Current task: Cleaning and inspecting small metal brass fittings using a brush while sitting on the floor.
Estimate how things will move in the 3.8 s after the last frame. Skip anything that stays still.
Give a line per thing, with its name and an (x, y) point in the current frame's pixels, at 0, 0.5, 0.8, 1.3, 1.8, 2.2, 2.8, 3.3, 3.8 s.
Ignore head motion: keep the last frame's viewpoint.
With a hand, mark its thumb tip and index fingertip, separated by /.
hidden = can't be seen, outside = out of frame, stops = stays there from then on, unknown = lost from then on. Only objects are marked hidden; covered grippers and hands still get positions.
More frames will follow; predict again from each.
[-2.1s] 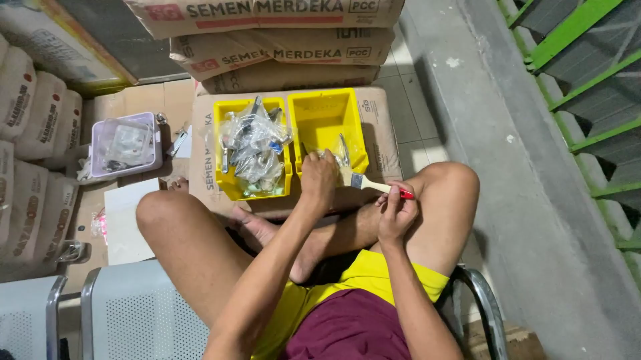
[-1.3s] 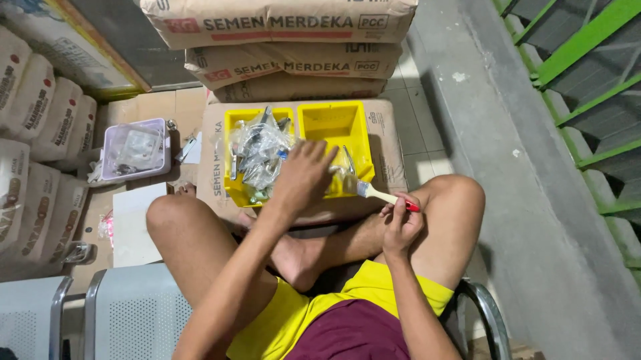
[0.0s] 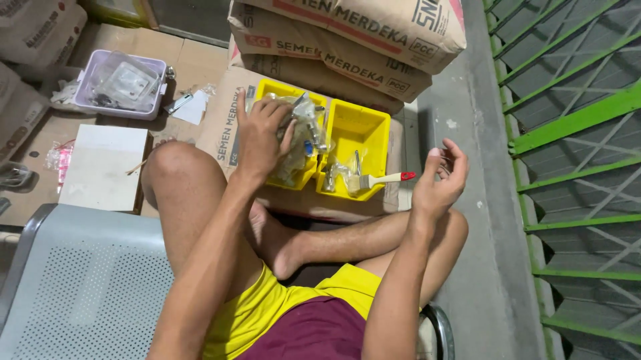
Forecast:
clear plastic bag: (301, 140) (295, 132) (301, 138) (297, 137) (318, 152) (335, 174) (333, 183) (334, 188) (331, 181)
metal tap with black handle: hidden hidden hidden hidden (323, 157) (341, 177) (342, 186) (341, 194) (339, 185)
left hand: (296, 120)/(294, 111) (286, 111)/(288, 106) (282, 124)/(281, 102) (282, 144)/(284, 119) (324, 165)/(332, 137) (341, 184)/(355, 166) (346, 176)/(343, 181) (342, 185)/(343, 188) (339, 173)/(339, 173)
right hand: (435, 150)/(446, 141) (360, 171)/(362, 156) (355, 171)/(355, 158) (360, 171)/(357, 160) (363, 171)/(361, 155) (359, 173)/(360, 161) (359, 176)/(357, 175) (357, 177)/(354, 180) (352, 177)/(356, 173)

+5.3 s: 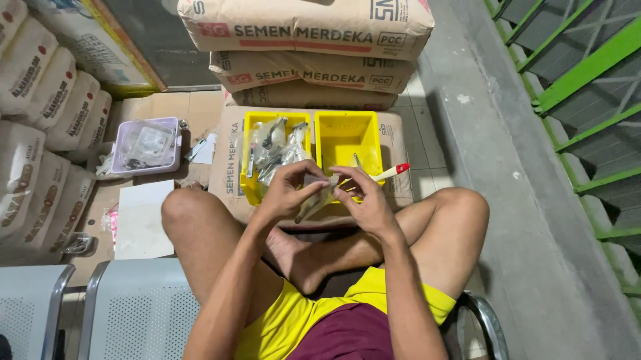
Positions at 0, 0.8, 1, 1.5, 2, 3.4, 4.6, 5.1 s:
clear plastic bag: (319, 196) (340, 183) (346, 185) (338, 183) (334, 186) (334, 164) (326, 163) (324, 162)
metal tap with black handle: (317, 202) (345, 194) (349, 200) (341, 196) (337, 200) (316, 171) stops
left hand: (326, 184)/(326, 181) (337, 202)/(331, 185) (336, 244)/(333, 229) (351, 269)/(339, 240) (352, 264)/(341, 248) (306, 168)/(304, 160) (305, 163)/(299, 160) (308, 164)/(303, 156)
right hand: (334, 190)/(331, 169) (355, 177)/(357, 179) (361, 176)/(363, 178) (355, 179)/(356, 181) (350, 186)/(353, 188) (381, 169)/(386, 174) (349, 190)/(345, 174) (351, 191)/(344, 166)

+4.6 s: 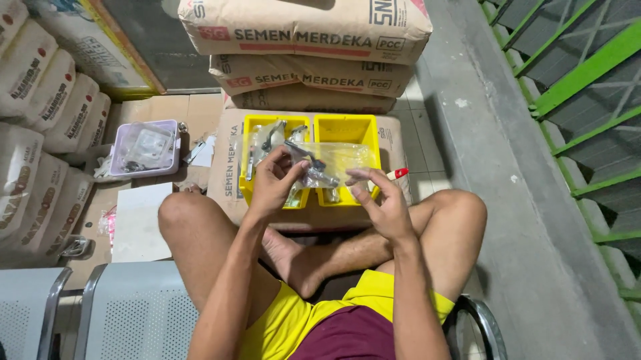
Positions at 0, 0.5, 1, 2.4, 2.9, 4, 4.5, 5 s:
clear plastic bag: (327, 164) (325, 163) (326, 162) (308, 157) (319, 165) (347, 166) (346, 168) (346, 174)
metal tap with black handle: (314, 170) (315, 169) (321, 166) (381, 174) (363, 216) (358, 191) (332, 177) (320, 168)
left hand: (306, 164)/(300, 160) (309, 165)/(304, 157) (299, 159)/(296, 155) (272, 144)/(274, 142) (285, 151)/(283, 149) (327, 180)/(329, 157) (325, 187)/(329, 176) (314, 179)/(317, 167)
right hand: (350, 191)/(346, 175) (352, 193)/(345, 168) (365, 184)/(356, 157) (412, 167)/(413, 160) (358, 181)/(355, 166) (374, 174)/(375, 158) (356, 179)/(365, 160) (354, 176)/(365, 156)

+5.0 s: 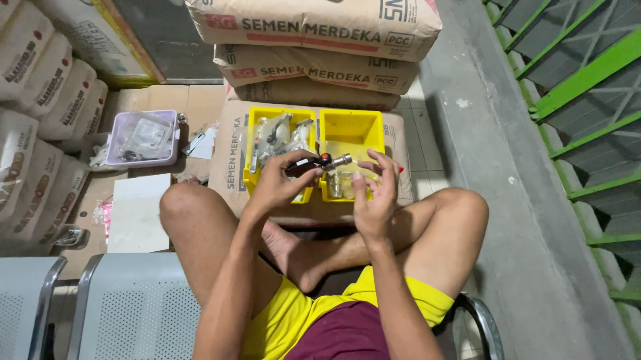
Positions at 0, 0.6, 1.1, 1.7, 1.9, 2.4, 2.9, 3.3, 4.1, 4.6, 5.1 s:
paintbrush with red-tipped handle: (397, 174) (397, 174) (397, 174) (397, 174) (383, 181) (364, 186) hidden (441, 175) hidden hidden hidden
clear plastic bag: (353, 170) (362, 143) (365, 146) (374, 142) stops
metal tap with black handle: (322, 163) (289, 140) (295, 142) (292, 140) (288, 138) (292, 141) (305, 144) (307, 148) (311, 149) stops
left hand: (317, 174)/(320, 162) (291, 148)/(289, 141) (294, 152)/(293, 145) (296, 152)/(289, 141) (292, 150)/(286, 142) (296, 152)/(290, 145) (310, 156)/(301, 143) (306, 154)/(305, 150) (312, 160)/(312, 136) stops
right hand: (357, 172)/(368, 152) (357, 173)/(360, 156) (350, 181)/(363, 150) (371, 178)/(375, 161) (372, 177)/(391, 152) (351, 188)/(346, 179) (407, 167)/(383, 158) (387, 168)/(367, 164) (378, 173)/(360, 173) (382, 172)/(364, 174) (386, 171)/(368, 174)

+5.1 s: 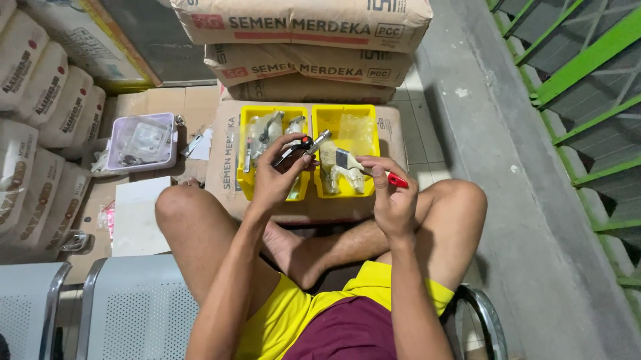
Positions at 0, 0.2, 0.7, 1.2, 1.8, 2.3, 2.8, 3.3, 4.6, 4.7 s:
left hand: (307, 158)/(305, 135) (307, 158)/(305, 135) (313, 162)/(308, 138) (317, 164)/(310, 141) (318, 165)/(313, 143) (319, 165)/(314, 144) (319, 167)/(314, 146) (320, 166)/(317, 146) (312, 161)/(307, 139) (310, 160)/(307, 139)

